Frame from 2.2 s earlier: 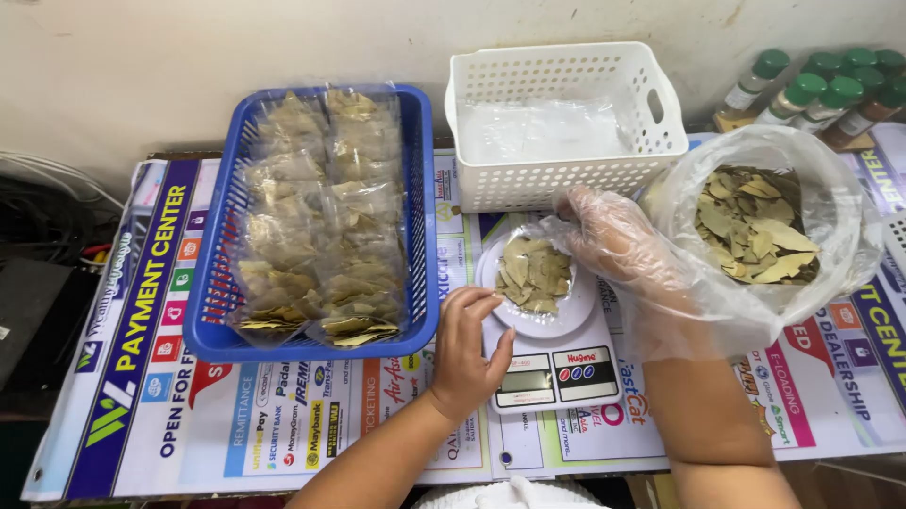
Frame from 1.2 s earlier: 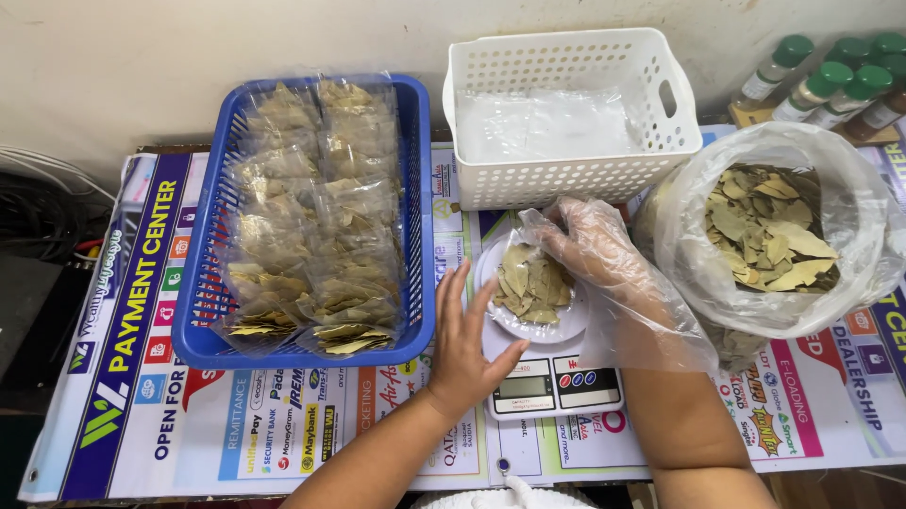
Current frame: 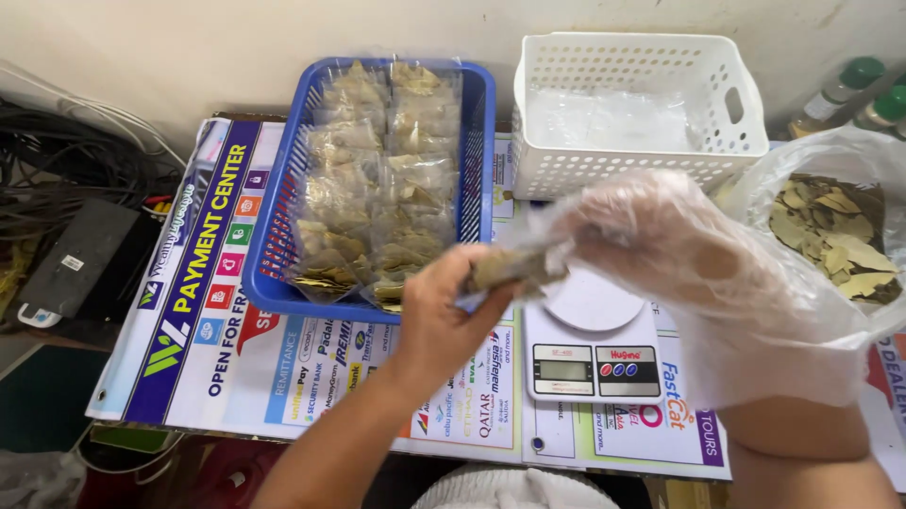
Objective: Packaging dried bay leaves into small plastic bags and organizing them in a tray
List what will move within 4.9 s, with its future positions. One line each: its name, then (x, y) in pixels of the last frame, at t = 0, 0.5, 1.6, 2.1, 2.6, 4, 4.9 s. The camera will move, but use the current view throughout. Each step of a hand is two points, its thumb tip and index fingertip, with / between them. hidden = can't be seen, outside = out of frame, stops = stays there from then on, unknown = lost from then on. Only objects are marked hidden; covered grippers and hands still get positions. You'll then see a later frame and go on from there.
small clear plastic bag of bay leaves: (521, 264) (436, 70) (417, 104) (426, 101) (426, 101) hidden hidden
small clear plastic bag: hidden hidden hidden hidden hidden (706, 194) (683, 257)
left hand: (514, 286)/(502, 270) (381, 144)/(409, 108) (401, 170)/(423, 162) (414, 141)/(421, 97) (544, 98)/(566, 97) (713, 177)/(704, 198) (655, 254)/(644, 230)
right hand: (551, 238)/(541, 238) (480, 44)/(470, 54) (448, 114)/(440, 119) (556, 11)/(555, 10) (777, 155)/(788, 184) (737, 202)/(721, 198) (761, 229)/(773, 282)

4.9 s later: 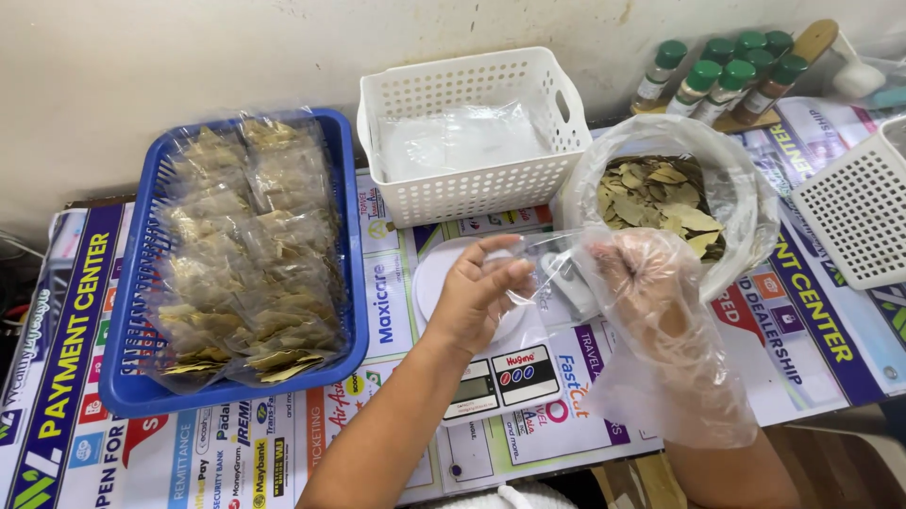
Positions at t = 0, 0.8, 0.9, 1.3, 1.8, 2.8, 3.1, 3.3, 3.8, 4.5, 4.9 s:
small clear plastic bag: (545, 266) (509, 243) (512, 251) (514, 243) (515, 248) (578, 241) (584, 249) (585, 248) (598, 258) (593, 237) (587, 236)
handful of dried bay leaves: hidden hidden hidden hidden hidden (668, 191) (667, 194) (678, 172) (675, 170) (614, 196) (588, 229)
left hand: (523, 266)/(516, 241) (494, 255)/(496, 258) (499, 259)/(502, 265) (488, 245)/(489, 245) (487, 244)/(486, 246) (549, 224)/(546, 227) (559, 236)/(555, 238) (558, 233)/(552, 237) (563, 239)/(560, 241) (564, 230)/(561, 223) (562, 237)/(574, 206)
right hand: (595, 229)/(617, 278) (665, 220)/(654, 215) (633, 230)/(650, 210) (641, 216)/(632, 165) (620, 246)/(637, 233) (651, 203)/(668, 190) (650, 175)/(671, 176) (680, 147)/(699, 147) (700, 169)/(729, 153) (645, 197)/(648, 195) (617, 209)/(628, 208)

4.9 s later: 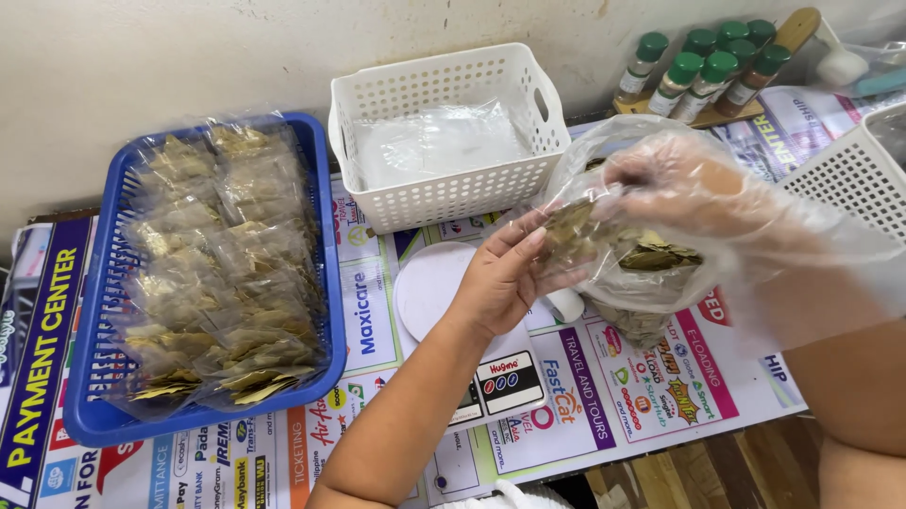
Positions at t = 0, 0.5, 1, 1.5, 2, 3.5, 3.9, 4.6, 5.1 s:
small clear plastic bag: (569, 238) (541, 254) (504, 239) (477, 231) (512, 244) (489, 220) (480, 220) (539, 253) (544, 251)
handful of dried bay leaves: (571, 230) (540, 265) (505, 244) (480, 233) (512, 246) hidden hidden hidden hidden
handful of dried bay leaves: hidden hidden hidden hidden (622, 204) (500, 216) hidden hidden hidden
handful of dried bay leaves: hidden hidden hidden hidden hidden hidden hidden (640, 180) (626, 152)
left hand: (544, 239)/(556, 207) (504, 237)/(517, 212) (506, 249)/(508, 223) (484, 232)/(475, 199) (512, 253)/(509, 224) (476, 238)/(458, 187) (471, 233)/(454, 179) (521, 259)/(521, 221) (520, 254)/(523, 219)
right hand: (599, 210)/(611, 208) (596, 251)/(561, 211) (630, 179)/(622, 189) (574, 215)/(571, 193) (630, 210)/(624, 201) (613, 205)/(620, 202) (568, 200)/(578, 189) (651, 172)/(650, 169) (641, 166)/(658, 151)

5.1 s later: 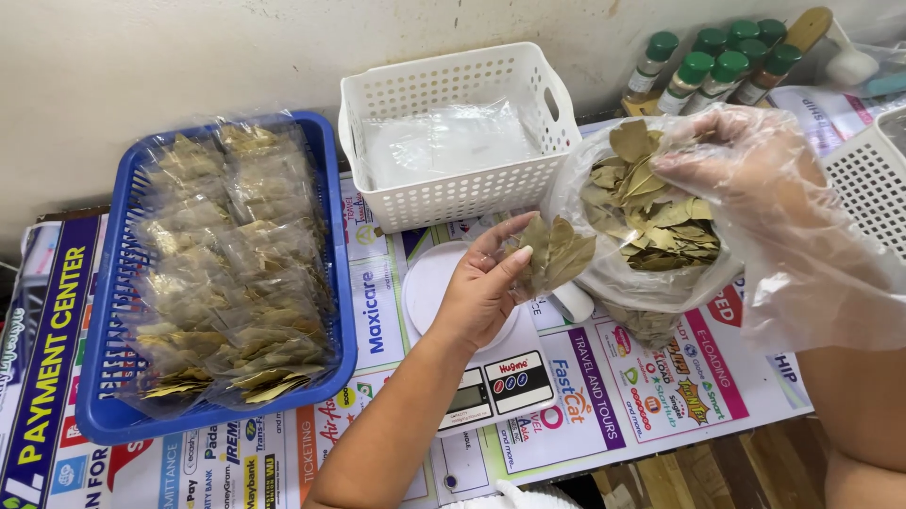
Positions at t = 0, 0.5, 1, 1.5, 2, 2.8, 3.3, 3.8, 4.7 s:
small clear plastic bag: (552, 252) (560, 250) (539, 245) (538, 260) (528, 250) (493, 234) (514, 243) (520, 243) (531, 252)
handful of dried bay leaves: (637, 153) (588, 208) (547, 232) hidden hidden hidden hidden hidden hidden
handful of dried bay leaves: hidden hidden hidden hidden hidden hidden hidden (638, 196) (593, 195)
left hand: (528, 254)/(531, 219) (537, 259)/(539, 218) (555, 269)/(538, 229) (570, 286)/(557, 246) (537, 261)/(533, 235) (502, 241)/(486, 211) (527, 256)/(514, 224) (527, 256)/(514, 223) (541, 263)/(529, 235)
right hand: (653, 166)/(670, 152) (614, 202)/(615, 196) (570, 194)/(569, 194) (544, 218)/(547, 208) (588, 204)/(577, 203) (635, 192)/(642, 193) (644, 184)/(642, 179) (651, 205)/(646, 171) (600, 184)/(614, 173)

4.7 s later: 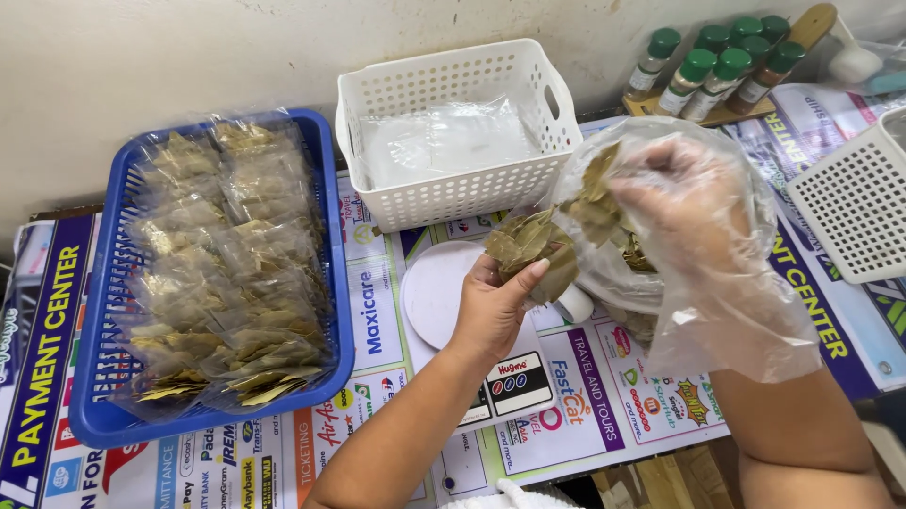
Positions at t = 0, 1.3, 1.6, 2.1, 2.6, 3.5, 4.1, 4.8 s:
small clear plastic bag: (534, 252) (545, 251) (531, 248) (487, 281) (458, 294) (455, 296) (426, 305) (240, 192)
handful of dried bay leaves: (597, 195) (564, 236) hidden hidden hidden hidden hidden hidden
left hand: (543, 263)/(531, 235) (542, 269)/(531, 229) (525, 252)/(517, 226) (446, 303)/(429, 265) (411, 304)/(399, 267) (459, 328)/(397, 269) (463, 328)/(430, 279) (201, 291)/(171, 245)
right hand: (605, 184)/(619, 173) (560, 184)/(571, 183) (583, 163)/(598, 166) (496, 241)/(500, 248) (453, 255)/(454, 245) (446, 247)/(457, 232) (450, 304)/(456, 288) (288, 163)/(307, 164)

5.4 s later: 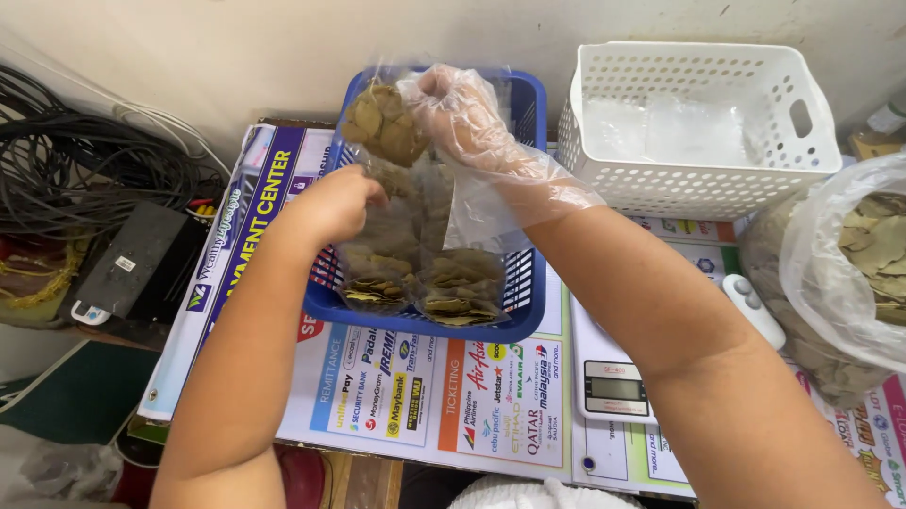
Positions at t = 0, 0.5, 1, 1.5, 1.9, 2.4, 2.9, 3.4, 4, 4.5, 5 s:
small clear plastic bag: (385, 122) (382, 204) (382, 207) hidden hidden hidden hidden hidden hidden hidden hidden
small clear plastic bag: hidden hidden hidden hidden hidden hidden (834, 115) (811, 243) (723, 298) (721, 295) (699, 266)
left hand: (344, 209)/(385, 209) (342, 252)/(382, 242) (372, 208)/(375, 162) (474, 162)/(511, 135) (644, 127)/(657, 106) (646, 107)/(635, 116) (785, 104)/(780, 124) (775, 238)/(774, 215) (711, 291)/(699, 290) (695, 294)/(673, 256) (666, 270)/(639, 253)
right hand: (411, 94)/(419, 112) (382, 182)/(384, 181) (395, 126)/(418, 146) unknown

